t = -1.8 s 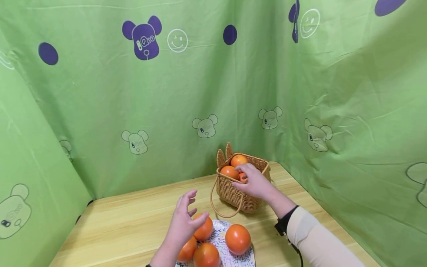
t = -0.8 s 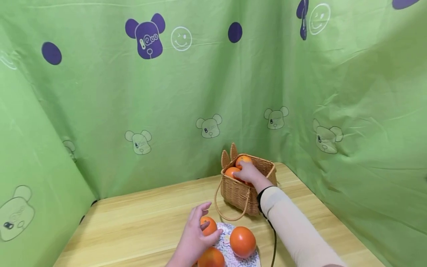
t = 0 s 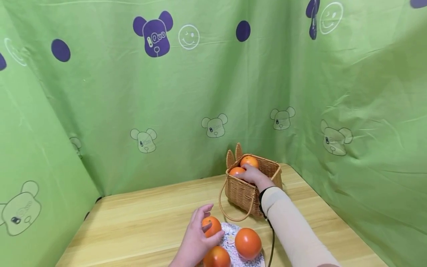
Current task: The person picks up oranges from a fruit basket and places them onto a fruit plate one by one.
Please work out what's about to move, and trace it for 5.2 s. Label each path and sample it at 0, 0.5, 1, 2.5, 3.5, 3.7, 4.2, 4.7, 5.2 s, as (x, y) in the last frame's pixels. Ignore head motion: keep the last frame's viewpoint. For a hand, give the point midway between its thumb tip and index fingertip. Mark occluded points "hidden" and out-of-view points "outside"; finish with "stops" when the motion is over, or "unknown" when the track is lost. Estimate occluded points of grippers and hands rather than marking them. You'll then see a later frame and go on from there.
large orange: (238, 174) (242, 171) (246, 168) (217, 206) (230, 237) (231, 245) (230, 248) (227, 253) (225, 252)
orange: (248, 243) (248, 243) (248, 243) (248, 243) (255, 249) (257, 260) outside hidden hidden
left hand: (221, 217) (220, 216) (222, 215) (218, 205) (234, 235) (236, 242) (237, 245) (235, 243) (221, 210)
right hand: (240, 170) (242, 166) (245, 163) (217, 200) (231, 183) (231, 184) (232, 184) (233, 184) (236, 183)

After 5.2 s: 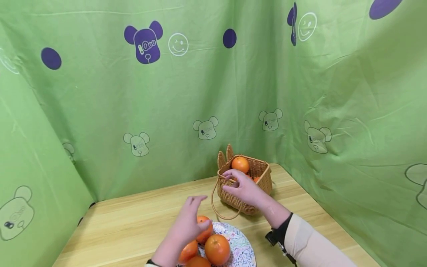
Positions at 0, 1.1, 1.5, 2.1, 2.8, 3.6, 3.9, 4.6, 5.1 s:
orange: (240, 165) (240, 165) (238, 163) (238, 164) (237, 164) (233, 166) (235, 164) (217, 168) (201, 195)
left hand: (211, 207) (195, 193) (196, 196) (195, 198) (194, 201) (193, 202) (194, 203) (197, 199) (201, 195)
right hand: (224, 181) (237, 166) (241, 158) (239, 162) (237, 163) (235, 165) (236, 165) (219, 168) (204, 196)

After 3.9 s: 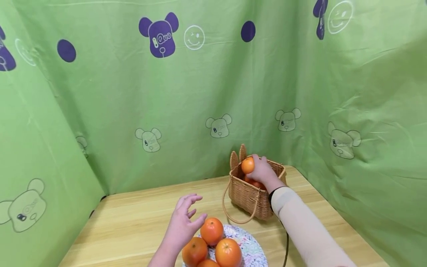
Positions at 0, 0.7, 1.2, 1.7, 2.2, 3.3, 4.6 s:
orange: (250, 166) (233, 171) (216, 201) (213, 206) (211, 229) (223, 258) (221, 254)
left hand: (207, 206) (210, 202) (216, 199) (218, 204) (215, 223) (217, 239) (203, 201)
right hand: (250, 166) (234, 171) (218, 200) (216, 207) (226, 193) (230, 190) (237, 184)

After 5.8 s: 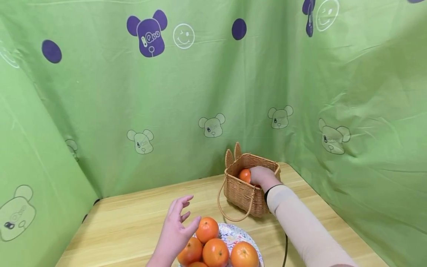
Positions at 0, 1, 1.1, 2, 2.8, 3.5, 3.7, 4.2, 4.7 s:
orange: hidden (247, 177) (246, 176) (247, 175) (250, 165) (214, 197) (211, 203) (211, 207) (221, 213)
left hand: (200, 206) (200, 211) (200, 211) (201, 212) (205, 211) (208, 201) (210, 202) (214, 206) (224, 210)
right hand: (245, 177) (248, 176) (248, 177) (246, 171) (251, 164) (217, 195) (212, 202) (213, 205) (225, 177)

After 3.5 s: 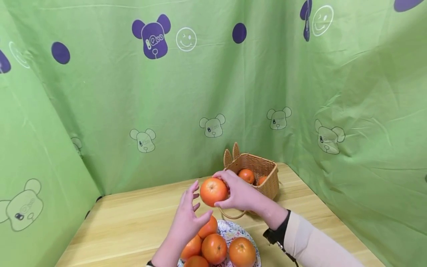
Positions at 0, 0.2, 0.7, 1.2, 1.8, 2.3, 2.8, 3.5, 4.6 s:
orange: (213, 192) (210, 198) (211, 202) (220, 208) (229, 226) (234, 232) (234, 235) (231, 232) (231, 232)
left hand: (207, 196) (209, 198) (213, 201) (223, 206) (234, 225) (240, 233) (237, 235) (235, 223) (194, 188)
right hand: (216, 190) (211, 197) (212, 200) (223, 173) (226, 176) (228, 178) (229, 178) (226, 179) (233, 180)

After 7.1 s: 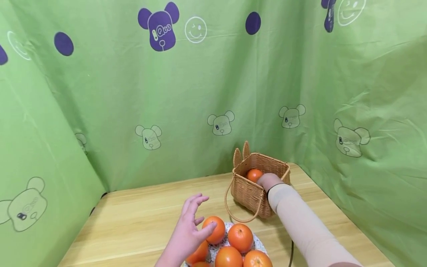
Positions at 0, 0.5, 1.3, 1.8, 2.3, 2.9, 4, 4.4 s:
orange: hidden (256, 176) (247, 175) (225, 203) (219, 212) (217, 235) (216, 242) (216, 242)
left hand: (215, 209) (216, 209) (224, 210) (227, 205) (223, 211) (223, 234) (222, 228) (221, 219)
right hand: (252, 169) (257, 175) (246, 172) (225, 197) (226, 193) (234, 188) (241, 183) (242, 183)

